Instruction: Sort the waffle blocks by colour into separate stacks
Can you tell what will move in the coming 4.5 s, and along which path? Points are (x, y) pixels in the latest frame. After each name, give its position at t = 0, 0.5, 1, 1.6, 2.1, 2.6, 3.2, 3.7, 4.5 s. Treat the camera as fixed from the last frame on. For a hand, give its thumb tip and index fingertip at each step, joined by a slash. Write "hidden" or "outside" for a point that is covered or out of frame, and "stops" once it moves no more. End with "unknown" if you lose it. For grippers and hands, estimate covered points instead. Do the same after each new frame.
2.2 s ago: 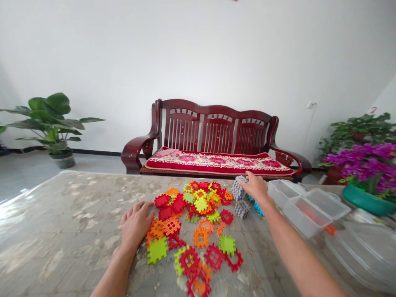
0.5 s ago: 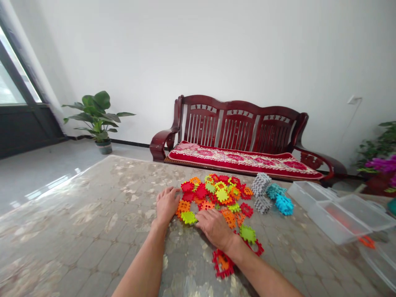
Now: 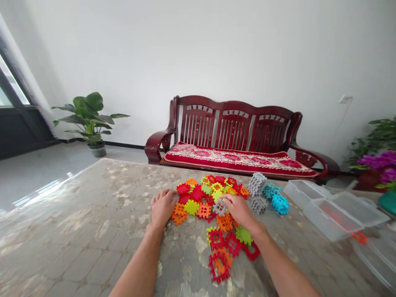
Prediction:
grey waffle block: (220, 208) (228, 209) (225, 212) (222, 211) (232, 204) (236, 205) (261, 199) (262, 201) (262, 174)
right hand: (224, 199)/(218, 198) (229, 213)/(228, 199) (235, 208)/(230, 197) (217, 214)/(224, 204) (241, 208)/(231, 200) (238, 211)/(239, 198) (260, 201)/(262, 193) (261, 203)/(266, 194) (261, 176)/(269, 169)

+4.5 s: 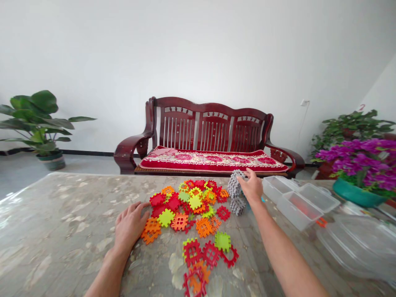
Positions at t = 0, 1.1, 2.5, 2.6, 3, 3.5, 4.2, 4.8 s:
pile of red, orange and green waffle blocks: (191, 221) (192, 222) (192, 226) (191, 227) (187, 230) (185, 232) (184, 228) (185, 226)
left hand: (145, 211)/(148, 204) (148, 206)/(153, 211) (192, 185)/(194, 185) (196, 189)/(197, 190) (178, 188)/(181, 190) (158, 217)/(159, 207) outside/(204, 254) (216, 240)/(211, 243)
right hand: (238, 177)/(246, 169) (205, 204)/(201, 205) (209, 188)/(209, 184) (209, 191)/(211, 190) (210, 201)/(208, 195) (208, 216)/(208, 205) (213, 257)/(210, 231) (217, 224)/(213, 228)

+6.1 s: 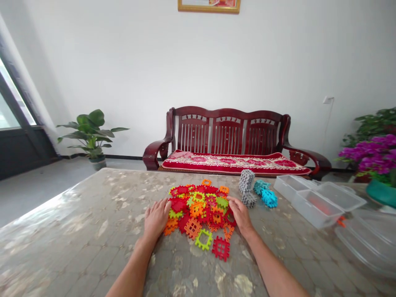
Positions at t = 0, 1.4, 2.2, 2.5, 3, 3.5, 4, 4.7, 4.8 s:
solid green waffle block: (222, 203) (222, 203) (228, 198) (231, 200) (243, 207) (268, 214) (267, 214) (255, 213) (255, 214)
right hand: (229, 201)/(226, 198) (224, 210)/(221, 199) (233, 199)/(228, 196) (236, 199)/(232, 195) (250, 206)/(245, 198) (275, 212)/(270, 206) (267, 217)/(267, 206) (254, 218)/(257, 208) (255, 218)/(257, 209)

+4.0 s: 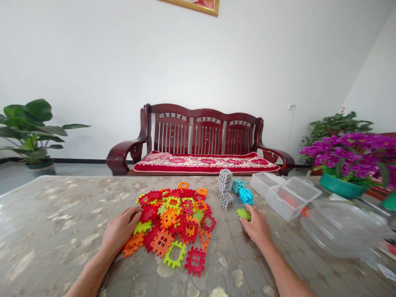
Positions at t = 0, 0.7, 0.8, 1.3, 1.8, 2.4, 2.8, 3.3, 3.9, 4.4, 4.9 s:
solid green waffle block: (244, 214) (233, 215) (233, 215) (240, 215) (254, 211) (255, 210) (254, 213) stops
solid green waffle block: (198, 215) (198, 215) (198, 215) (198, 215) (198, 215) (198, 215) (198, 215) (199, 215) (200, 220) (203, 221) (200, 223)
right hand: (244, 217)/(244, 205) (232, 219)/(235, 208) (232, 219)/(235, 210) (238, 217)/(241, 208) (253, 214)/(256, 207) (256, 214)/(258, 206) (249, 212)/(245, 206) (202, 218)/(196, 207) (207, 215)/(200, 211) (209, 214)/(203, 211) (222, 205)/(224, 198)

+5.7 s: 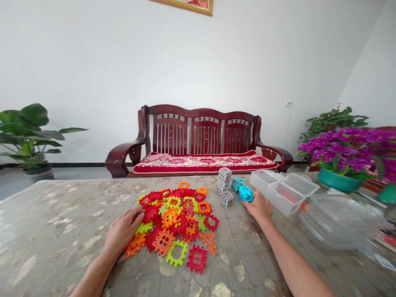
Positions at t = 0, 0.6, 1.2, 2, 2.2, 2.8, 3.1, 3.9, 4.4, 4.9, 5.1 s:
stack of bright blue waffle blocks: (246, 194) (244, 192) (242, 189) (239, 187) (239, 187) (244, 189) stops
right hand: (245, 201)/(256, 193) (244, 198)/(252, 193) (241, 196)/(248, 192) (239, 193)/(245, 189) (239, 193)/(246, 190) (246, 196)/(252, 191) (238, 201)/(246, 188) (229, 201)/(239, 189) (229, 198)/(238, 187) stops

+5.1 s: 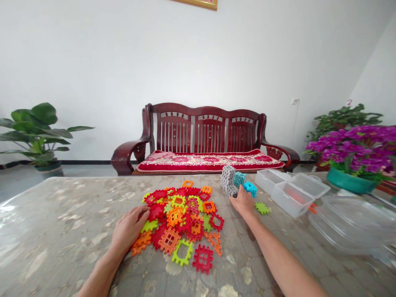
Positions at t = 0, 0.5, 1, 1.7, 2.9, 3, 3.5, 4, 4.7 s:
solid green waffle block: (262, 209) (262, 209) (262, 209) (262, 209) (231, 206) stops
right hand: (233, 196)/(241, 186) (231, 194)/(238, 185) (230, 193)/(237, 184) (240, 198)/(245, 187) (230, 209)/(231, 203) (230, 209)/(231, 204) (230, 209)/(226, 204) (204, 210)/(198, 192) (202, 209)/(197, 198)

